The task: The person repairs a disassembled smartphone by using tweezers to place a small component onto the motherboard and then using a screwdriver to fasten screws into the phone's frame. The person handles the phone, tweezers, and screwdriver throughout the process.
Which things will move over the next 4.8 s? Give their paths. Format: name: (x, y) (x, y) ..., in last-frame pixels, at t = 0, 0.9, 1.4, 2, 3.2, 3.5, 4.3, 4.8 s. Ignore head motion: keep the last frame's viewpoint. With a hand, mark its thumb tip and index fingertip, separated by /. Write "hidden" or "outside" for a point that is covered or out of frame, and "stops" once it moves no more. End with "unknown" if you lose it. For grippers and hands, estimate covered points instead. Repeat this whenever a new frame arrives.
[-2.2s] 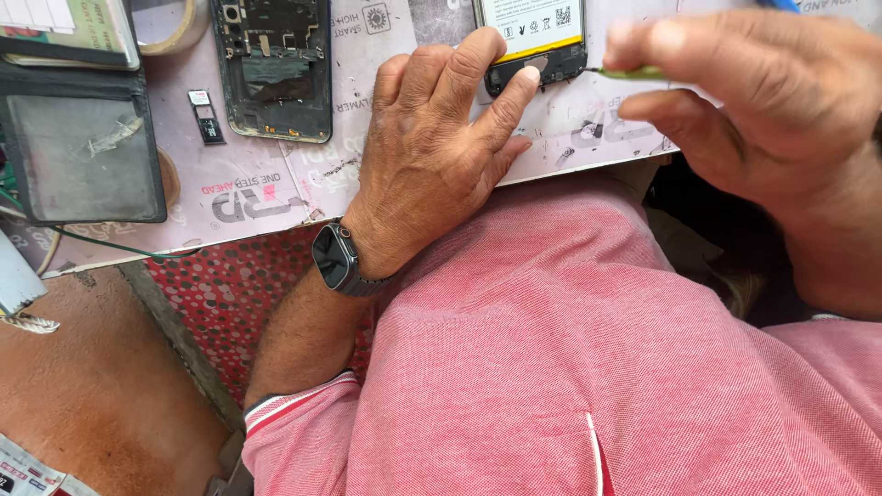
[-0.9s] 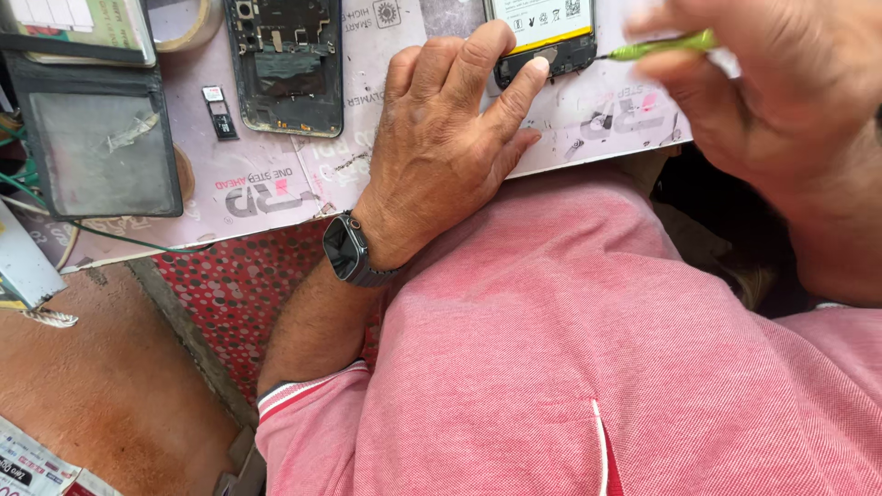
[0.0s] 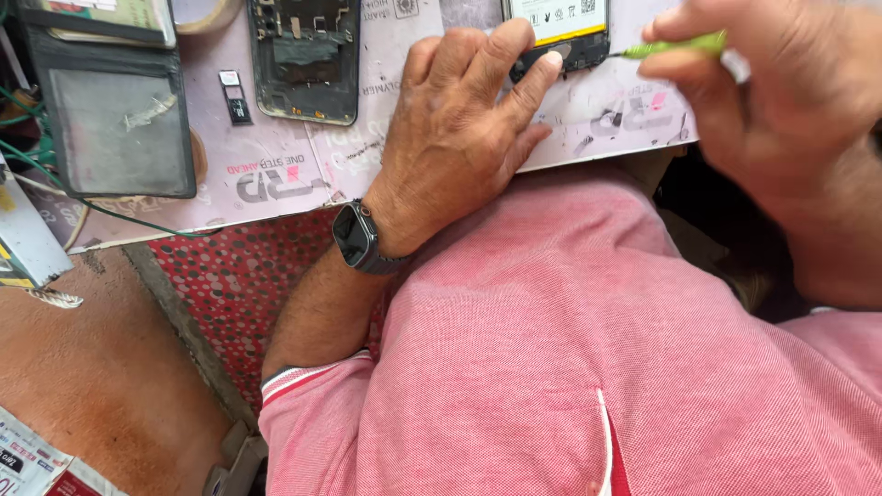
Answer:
green precision screwdriver: (675, 47) (674, 44) outside (283, 24) (307, 28) outside outside outside
left hand: (534, 140)/(546, 68) (532, 137)/(547, 60) (543, 129)/(548, 89) (525, 182)/(507, 174) (494, 154)/(475, 163) (396, 97)/(401, 68) (460, 64)/(479, 37) (480, 86)/(488, 81)
right hand: (670, 61)/(694, 21) (670, 42)/outside (562, 37)/(559, 14) (293, 50)/(292, 40) (352, 46)/(354, 14) outside outside outside

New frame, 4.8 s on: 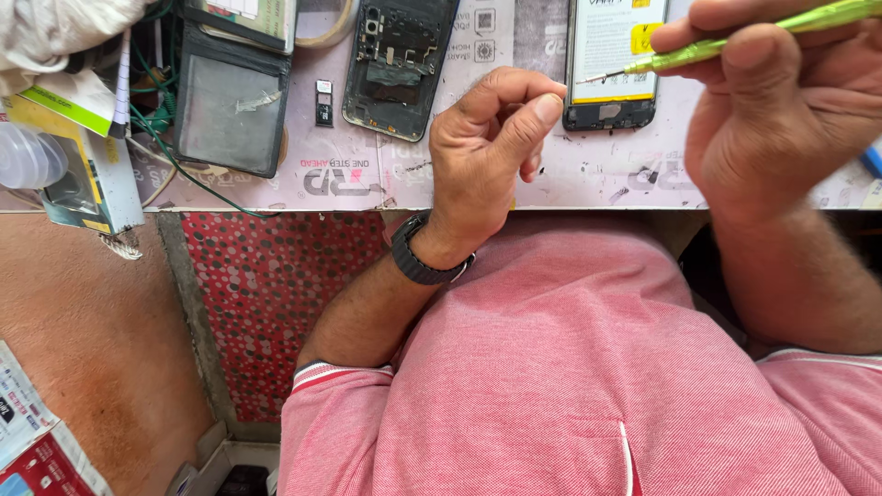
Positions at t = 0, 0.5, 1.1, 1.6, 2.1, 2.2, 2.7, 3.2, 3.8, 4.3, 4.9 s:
green precision screwdriver: (737, 43) (727, 152) (730, 159) (726, 170) (725, 161) (726, 159) (733, 148) (722, 137) (708, 116) (671, 97) (650, 100)
left hand: (550, 106)/(557, 103) (553, 172)/(549, 149) (559, 177)/(556, 147) (572, 162)/(560, 142) (577, 159)/(561, 143) (577, 159)/(561, 143) (582, 156)/(568, 144) (580, 145)/(567, 119) (564, 141)/(557, 122) (561, 147)/(563, 116) (569, 157)/(574, 120)
right hand: (740, 45)/outside (692, 172)/(726, 123) (699, 185)/(709, 144) (704, 191)/(696, 157) (704, 178)/(684, 148) (706, 177)/(687, 145) (689, 153)/(709, 103) (684, 154)/(788, 59) (672, 129)/(751, 67) (635, 117)/(704, 52) (616, 116)/(672, 58)

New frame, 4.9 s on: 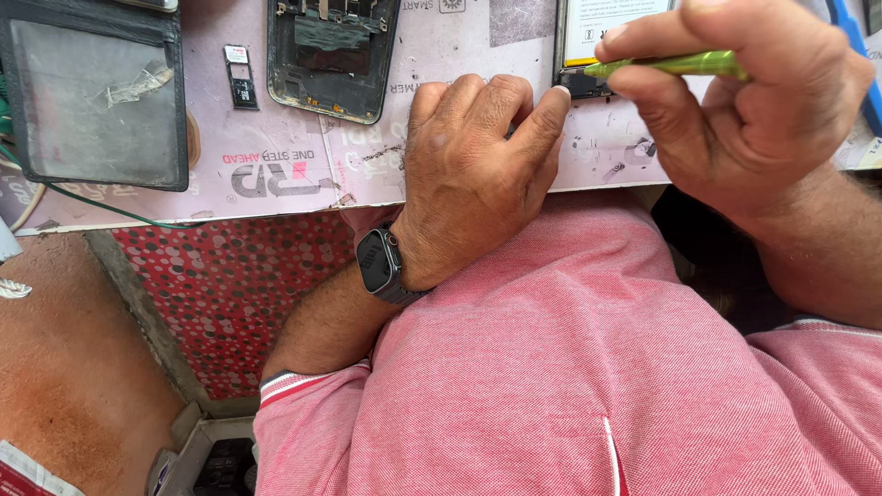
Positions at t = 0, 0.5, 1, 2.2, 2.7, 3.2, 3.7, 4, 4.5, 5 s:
green precision screwdriver: (668, 65) (592, 67) (610, 74) (599, 65) (648, 42) (633, 50) (632, 50) (619, 56) (671, 4) outside
left hand: (558, 133)/(564, 88) (548, 131)/(570, 80) (565, 136)/(575, 75) (574, 141)/(583, 78) (576, 143)/(581, 71) (577, 142)/(580, 74) (578, 138)/(579, 69) (579, 136)/(579, 66) (583, 139)/(588, 89) (584, 197)/(546, 188)
right hand: (621, 85)/(706, 7) (600, 97)/(618, 50) (611, 107)/(626, 55) (604, 80)/(620, 19) (603, 78)/outside (601, 78)/(629, 20) (597, 72)/(629, 12) (588, 68)/(621, 4) (631, 8)/outside (349, 0)/outside

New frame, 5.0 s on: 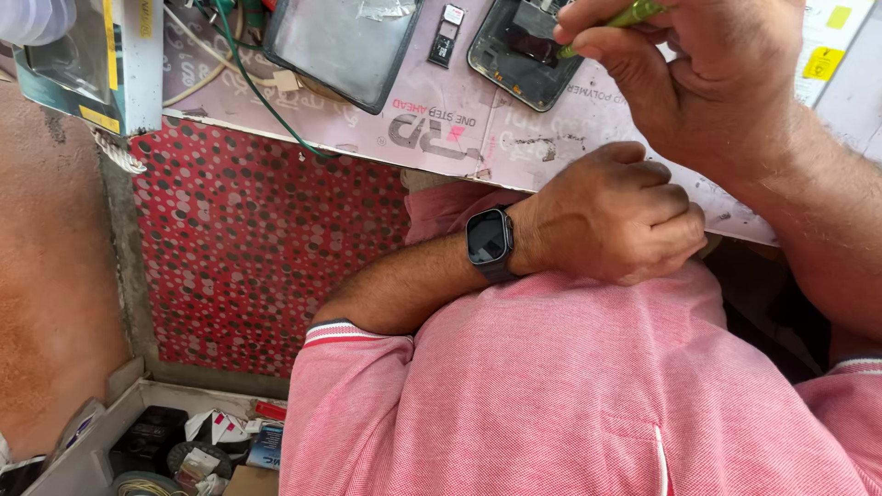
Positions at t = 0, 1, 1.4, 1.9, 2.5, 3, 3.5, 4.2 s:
green precision screwdriver: (620, 19) (791, 125) (790, 125) (853, 140) (873, 161) (876, 177) outside (853, 175)
left hand: (698, 246)/(669, 229) (688, 156)/(696, 129) (689, 154)/(691, 145) (700, 170)/(697, 158) (694, 166)/(693, 162) (700, 169)/(695, 161) (699, 184)/(711, 148) (687, 178)/(702, 142)
right hand: (598, 34)/(611, 25) (809, 124)/(853, 98) (807, 128)/(868, 95) (815, 150)/outside (816, 176)/outside (821, 189)/outside (867, 190)/outside (804, 186)/outside

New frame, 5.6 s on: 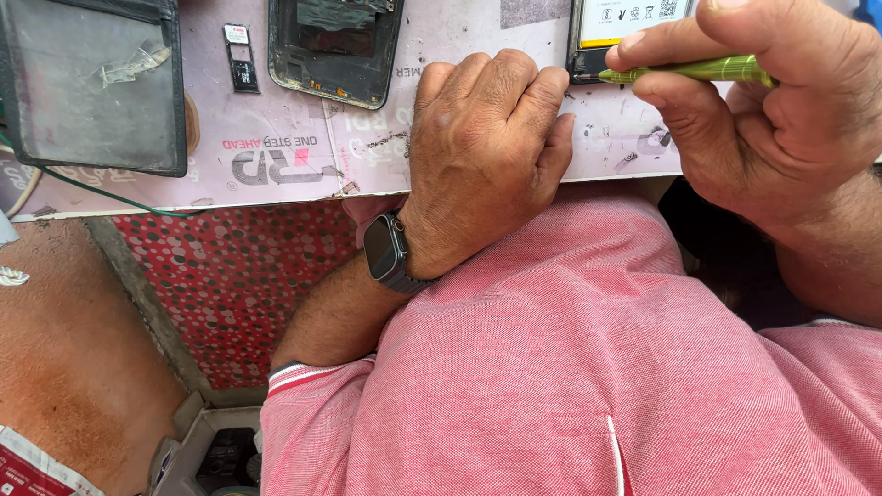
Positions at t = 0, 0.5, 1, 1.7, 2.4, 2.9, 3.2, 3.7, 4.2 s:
green precision screwdriver: (686, 72) (617, 77) (623, 72) (631, 65) (642, 63) (638, 60) (641, 65) (621, 78) (630, 61)
left hand: (568, 120)/(564, 72) (565, 99)/(577, 10) (568, 61)/outside (558, 58)/(601, 1) (571, 63)/(597, 2) (575, 61)/(599, 3) (567, 57)/(592, 9) (562, 55)/(601, 4) (575, 63)/(598, 6)
right hand: (641, 104)/(689, 54) (633, 105)/(654, 57) (633, 97)/(637, 54) (638, 101)/(659, 29) (650, 91)/(669, 27) (633, 74)/(658, 22) (637, 81)/(661, 44) (625, 81)/(655, 37) (632, 82)/(669, 22)

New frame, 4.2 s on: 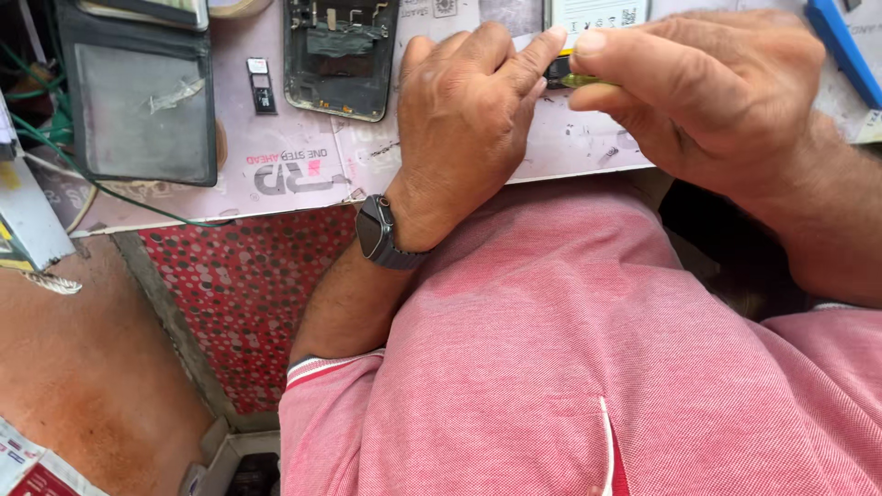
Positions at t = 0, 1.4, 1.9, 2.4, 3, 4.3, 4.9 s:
green precision screwdriver: (579, 80) hidden outside outside outside (734, 25) (729, 33)
left hand: (543, 84)/(557, 36) (554, 132)/(540, 127) (555, 133)/(540, 129) (537, 83)/(520, 81) (466, 37)/(441, 6) (499, 92)/(496, 69) (521, 104)/(513, 69)

